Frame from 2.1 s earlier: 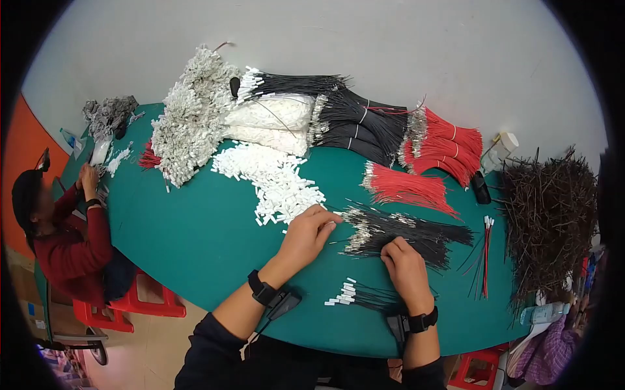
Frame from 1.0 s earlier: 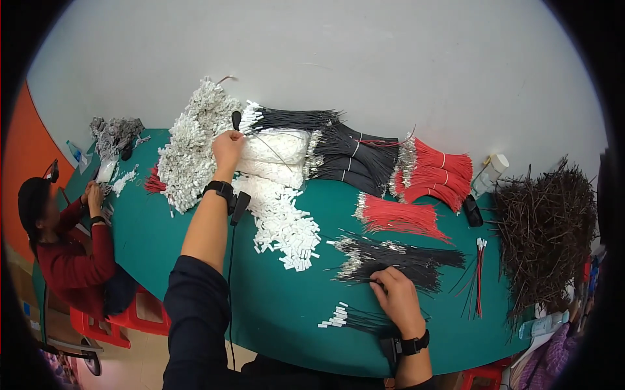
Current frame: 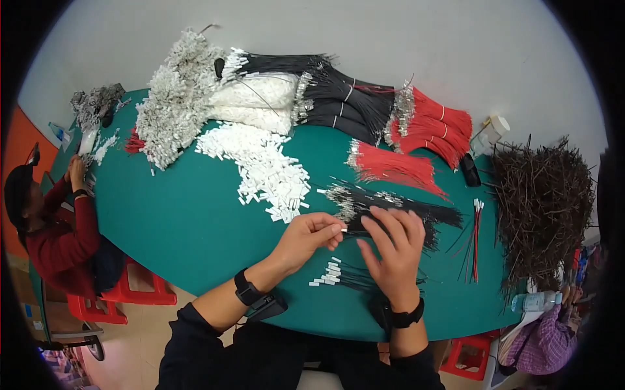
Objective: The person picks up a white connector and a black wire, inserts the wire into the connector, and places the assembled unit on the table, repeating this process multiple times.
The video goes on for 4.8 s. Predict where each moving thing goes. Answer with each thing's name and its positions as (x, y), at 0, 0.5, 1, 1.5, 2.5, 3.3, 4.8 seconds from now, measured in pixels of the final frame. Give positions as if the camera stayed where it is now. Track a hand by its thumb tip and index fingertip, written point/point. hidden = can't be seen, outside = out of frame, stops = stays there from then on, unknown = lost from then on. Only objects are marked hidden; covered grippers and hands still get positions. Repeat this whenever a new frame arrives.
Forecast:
white plastic connector: (343, 230) (341, 240) (343, 240) (343, 246) (340, 256) stops
thin black wire: (363, 231) (372, 245) (370, 245) (371, 252) (370, 263) (367, 265) (366, 269)
left hand: (335, 224)/(341, 226) (336, 233)/(344, 239) (337, 234)/(343, 240) (339, 242)/(336, 247) (333, 263)/(336, 254) (332, 264)/(336, 253) (335, 250)/(337, 243)
right hand: (373, 228)/(374, 220) (360, 246)/(361, 242) (358, 247)/(359, 241) (361, 252)/(365, 248) (359, 263)/(363, 259) (356, 270)/(361, 262) (364, 261)/(366, 253)

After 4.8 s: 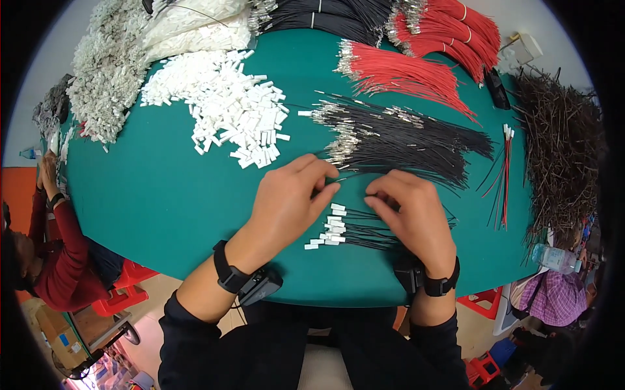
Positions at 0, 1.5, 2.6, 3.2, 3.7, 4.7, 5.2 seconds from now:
thin black wire: (374, 198) (383, 183) (377, 189) (377, 191) (375, 193) (377, 193) hidden
left hand: (332, 192)/(332, 182) (323, 174)/(335, 164) (322, 180)/(326, 168) (326, 180)/(329, 171) (329, 185)/(332, 174) stops
right hand: (372, 204)/(374, 194) (378, 187)/(379, 179) (369, 190)/(370, 183) (371, 191)/(372, 186) stops

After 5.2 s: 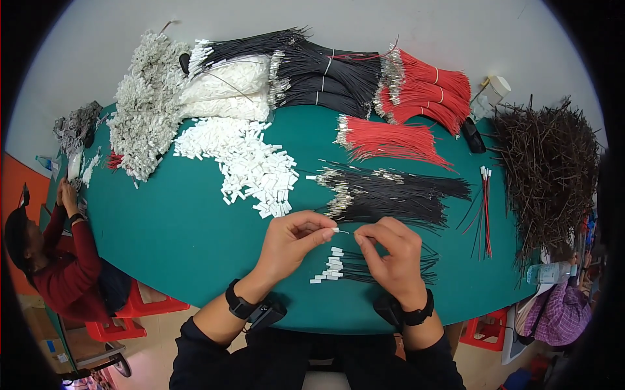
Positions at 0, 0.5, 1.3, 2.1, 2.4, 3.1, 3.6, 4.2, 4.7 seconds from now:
white plastic connector: (335, 229) (335, 230) (339, 236) (344, 243) (335, 252) stops
thin black wire: hidden hidden (367, 242) (373, 248) (377, 259) (377, 259) (377, 259) hidden hidden
white plastic connector: hidden hidden hidden hidden hidden hidden (325, 218) (336, 226) (342, 230)
thin black wire: hidden hidden hidden hidden hidden (387, 216) (379, 219) (368, 224) (367, 234)
left hand: (330, 232)/(333, 225) (330, 233)/(332, 225) (335, 237)/(338, 232) (344, 244)/(345, 236) (337, 242)/(337, 231) (305, 174)/(306, 171) (327, 217)/(332, 214) (336, 225)/(337, 225) (341, 231)/(341, 230)

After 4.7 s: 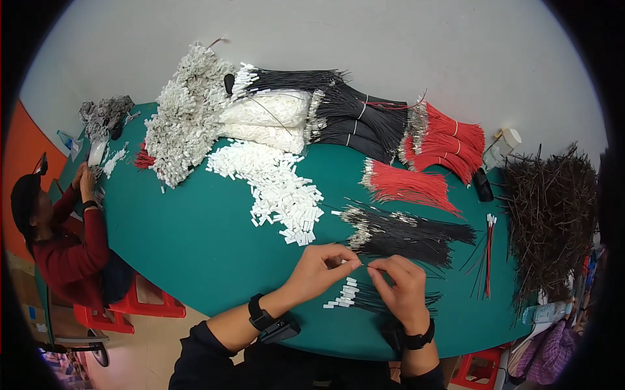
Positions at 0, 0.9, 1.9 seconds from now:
left hand: (357, 263)/(357, 263) (355, 262)/(359, 264) (349, 256)/(360, 250)

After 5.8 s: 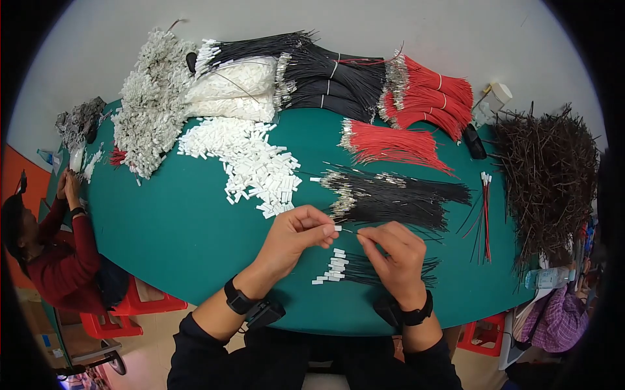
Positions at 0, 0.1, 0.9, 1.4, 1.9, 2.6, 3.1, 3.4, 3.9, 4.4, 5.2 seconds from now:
white plastic connector: (338, 228) (338, 228) (341, 232) (342, 236) (346, 239) (339, 250) stops
thin black wire: (369, 236) (369, 236) (368, 239) (369, 243) (374, 247) (380, 259) (380, 259) (380, 259) (380, 259) hidden hidden
white plastic connector: (314, 179) (314, 179) (314, 179) (314, 179) (314, 179) (314, 179) (311, 184) (332, 213) (328, 216) (342, 229) (342, 224)
left hand: (329, 226)/(330, 224) (329, 226)/(330, 224) (334, 233)/(339, 227) (337, 237)/(340, 232) (340, 240)/(343, 235) (312, 200)/(310, 186) (306, 189)/(306, 179) (333, 219)/(335, 209) (332, 218)/(333, 215) (340, 223)/(343, 220) (336, 220)/(340, 219)
right hand: (363, 237)/(364, 231) (362, 238)/(363, 232) (361, 241)/(362, 235) (359, 243)/(360, 237) (356, 246)/(360, 241) (375, 229)/(376, 221) (379, 222)/(382, 219) (386, 216)/(389, 213) (380, 223)/(379, 217) (362, 233)/(362, 227) (366, 234)/(369, 231)

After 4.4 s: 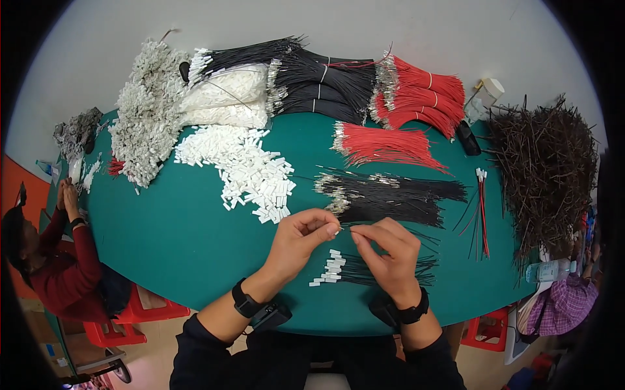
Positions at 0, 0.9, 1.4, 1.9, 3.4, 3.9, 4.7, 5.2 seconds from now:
white plastic connector: (336, 231) (335, 227) (336, 227) (340, 229) (349, 259) (342, 251) stops
thin black wire: (363, 231) (366, 236) (368, 235) (370, 234) (377, 261) stops
left hand: (334, 225)/(337, 223) (330, 222)/(334, 222) (330, 223)/(334, 221) (334, 228)/(339, 223) (348, 254)/(345, 247) (289, 216)/(287, 205) stops
right hand: (356, 234)/(356, 229) (360, 235)/(362, 233) (361, 236)/(364, 233) (360, 235)/(364, 232) (373, 257)/(373, 252) (374, 229)/(374, 223) (375, 226)/(377, 222) (360, 234)/(358, 225)

